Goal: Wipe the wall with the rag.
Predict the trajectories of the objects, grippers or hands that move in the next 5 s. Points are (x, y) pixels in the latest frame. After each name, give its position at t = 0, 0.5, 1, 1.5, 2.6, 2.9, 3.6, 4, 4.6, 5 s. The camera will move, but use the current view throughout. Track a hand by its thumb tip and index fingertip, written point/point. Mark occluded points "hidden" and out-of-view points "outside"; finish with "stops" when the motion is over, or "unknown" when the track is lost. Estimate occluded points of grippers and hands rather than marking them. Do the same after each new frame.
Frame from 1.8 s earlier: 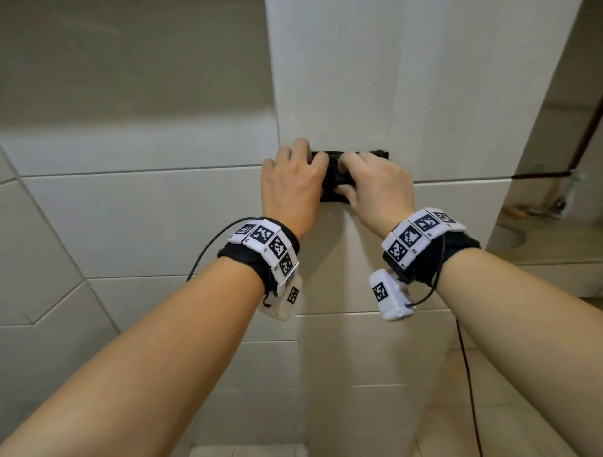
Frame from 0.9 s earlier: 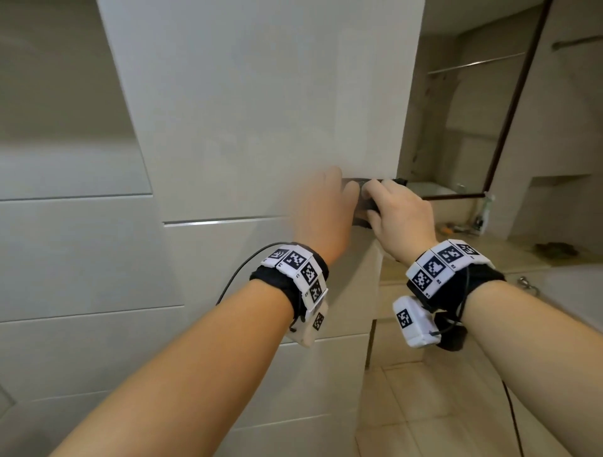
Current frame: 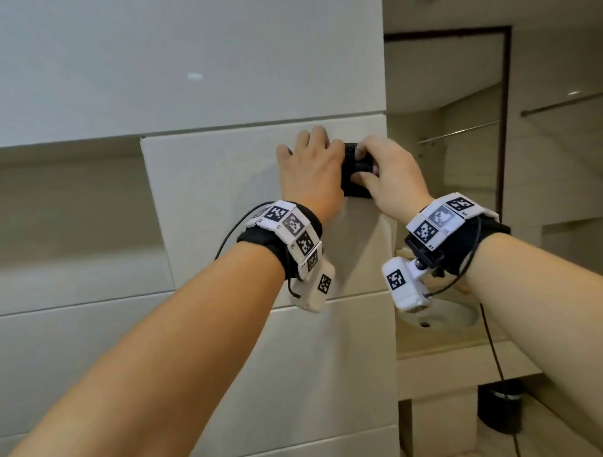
dark rag: (354, 171) (291, 151) (186, 172) (195, 247) (243, 405) (250, 421) (314, 374) (307, 327) (310, 396) (309, 349)
left hand: (330, 179)/(334, 156) (267, 162)/(270, 140) (168, 187)/(163, 164) (170, 258)/(173, 246) (217, 417)/(224, 410) (228, 444)/(236, 423) (296, 396)/(304, 379) (286, 353)/(295, 332) (289, 411)/(298, 399) (285, 372)/(294, 355)
right hand: (356, 178)/(356, 160) (295, 157)/(294, 137) (189, 177)/(184, 152) (201, 258)/(198, 232) (252, 417)/(247, 396) (261, 431)/(253, 415) (324, 383)/(320, 370) (319, 336)/(313, 322) (315, 404)/(316, 391) (313, 355)/(312, 345)

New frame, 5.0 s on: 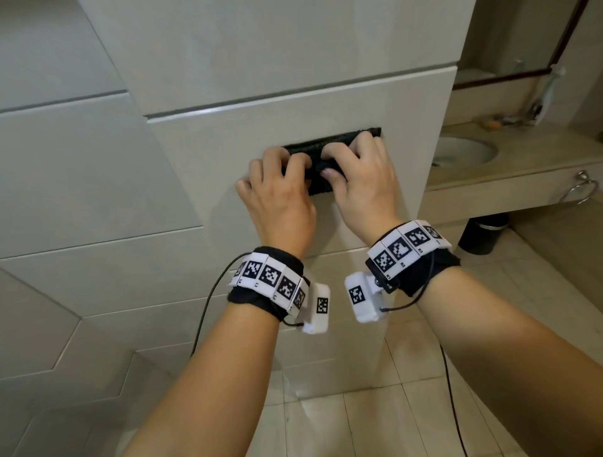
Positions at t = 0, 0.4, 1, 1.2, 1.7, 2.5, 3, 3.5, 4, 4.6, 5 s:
dark rag: (323, 160) (284, 116) (275, 194) (264, 171) (261, 121) (396, 103) (399, 168) (387, 231) (365, 245) (298, 257) (248, 266)
left hand: (294, 188)/(304, 167) (256, 150)/(264, 122) (251, 217)/(258, 201) (239, 201)/(246, 179) (236, 154)/(239, 130) (366, 126)/(374, 114) (371, 179)/(380, 172) (362, 246)/(373, 236) (336, 253)/(347, 247) (271, 264)/(281, 258) (223, 280)/(229, 270)
right hand: (329, 167)/(328, 156) (294, 125)/(293, 110) (285, 200)/(283, 192) (273, 176)/(273, 169) (269, 130)/(267, 111) (403, 110)/(409, 89) (403, 179)/(410, 162) (391, 240)/(397, 231) (366, 251)/(375, 247) (301, 262)/(308, 258) (252, 275)/(256, 268)

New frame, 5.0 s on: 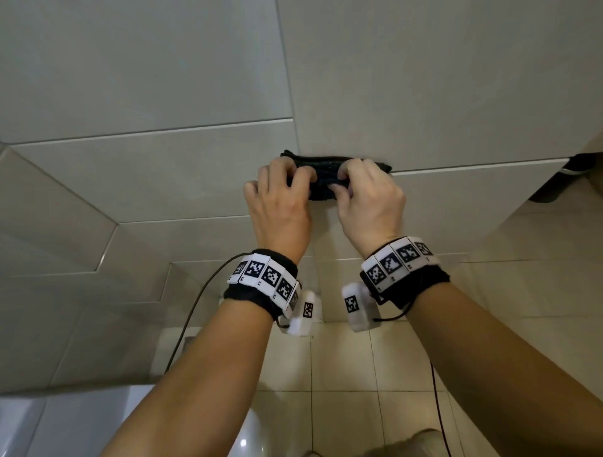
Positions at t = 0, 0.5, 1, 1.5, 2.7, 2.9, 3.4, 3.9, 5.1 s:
dark rag: (330, 176) (327, 177) (416, 178) (524, 159) (344, 173) (343, 170) outside outside outside
left hand: (295, 191)/(305, 178) (303, 194)/(291, 190) (387, 197)/(383, 198) (487, 181)/(490, 181) (319, 189)/(314, 192) (321, 184)/(318, 184) (349, 6)/outside outside outside
right hand: (335, 188)/(342, 180) (337, 187)/(344, 180) (426, 186)/(437, 179) (534, 167)/(547, 162) (356, 185)/(366, 180) (356, 180)/(370, 176) outside outside outside

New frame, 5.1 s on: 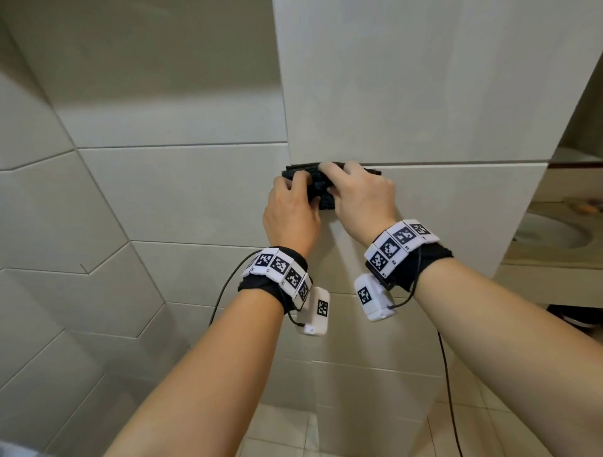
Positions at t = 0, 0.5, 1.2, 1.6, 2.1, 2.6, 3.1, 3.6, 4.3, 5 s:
dark rag: (322, 185) (380, 184) (498, 186) (477, 233) (455, 266) (458, 270) (449, 218) outside outside outside
left hand: (314, 199)/(307, 184) (360, 201)/(363, 184) (467, 206)/(477, 188) (449, 250)/(456, 238) (437, 283)/(438, 271) (443, 274)/(429, 253) (433, 211)/(439, 184) outside outside outside
right hand: (336, 186)/(326, 169) (391, 187)/(385, 165) (511, 189)/(506, 164) (484, 241)/(481, 221) (462, 274)/(458, 258) (460, 276)/(455, 258) (454, 227)/(451, 202) (476, 10)/outside outside outside

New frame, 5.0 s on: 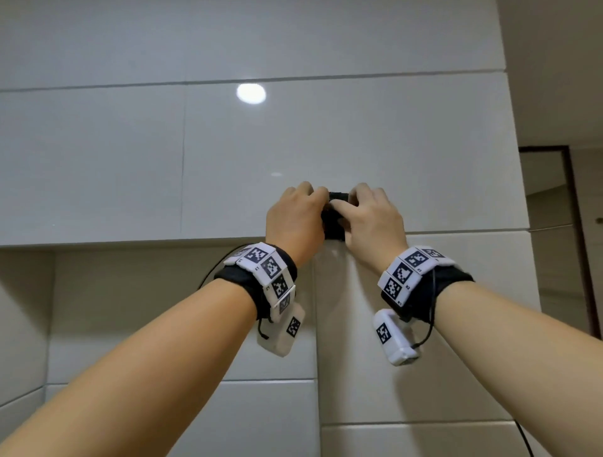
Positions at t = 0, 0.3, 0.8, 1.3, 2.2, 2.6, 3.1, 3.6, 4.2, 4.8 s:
dark rag: (334, 215) (335, 200) (328, 160) (316, 126) (312, 170) (292, 124) (277, 120) (263, 183) (266, 211) (239, 337)
left hand: (312, 213)/(318, 206) (321, 214)/(324, 204) (323, 189)/(319, 163) (311, 148)/(315, 135) (308, 204)/(304, 167) (287, 156)/(282, 122) (273, 156)/(271, 122) (222, 187)/(215, 161) (240, 217)/(236, 212) (241, 272)/(239, 269)
right hand: (351, 226)/(337, 210) (351, 223)/(340, 199) (329, 177)/(331, 147) (320, 146)/(319, 117) (312, 207)/(313, 178) (289, 155)/(288, 123) (280, 156)/(277, 122) (275, 222)/(268, 187) (273, 260)/(266, 222) (262, 298)/(260, 279)

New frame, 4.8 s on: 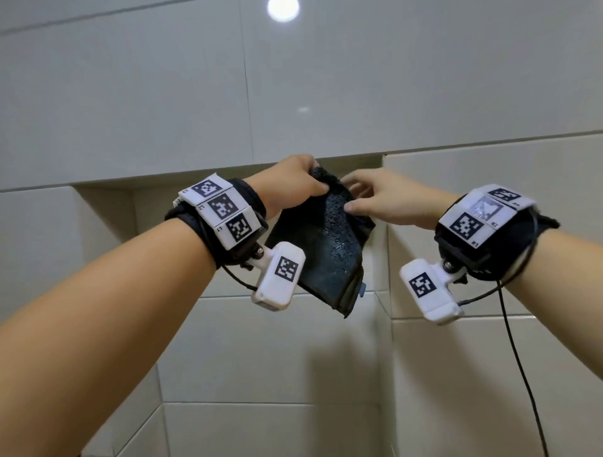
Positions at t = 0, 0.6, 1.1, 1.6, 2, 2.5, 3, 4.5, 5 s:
dark rag: (326, 243) (348, 271) (345, 280) (351, 271) (345, 296) (378, 304) (361, 307) (335, 251) (336, 232)
left hand: (325, 185)/(324, 182) (330, 219)/(317, 208) (364, 228)/(348, 234) (342, 243)/(342, 225) (321, 271)/(336, 254) (374, 292)/(379, 285) (348, 258)/(359, 261) (302, 211)/(296, 213) (302, 189)/(284, 192)
right hand: (345, 208)/(339, 193) (354, 234)/(356, 236) (357, 238)/(344, 237) (351, 244)/(347, 231) (372, 238)/(356, 239) (387, 246)/(373, 249) (382, 261)/(374, 257) (357, 225)/(361, 200) (365, 191)/(365, 178)

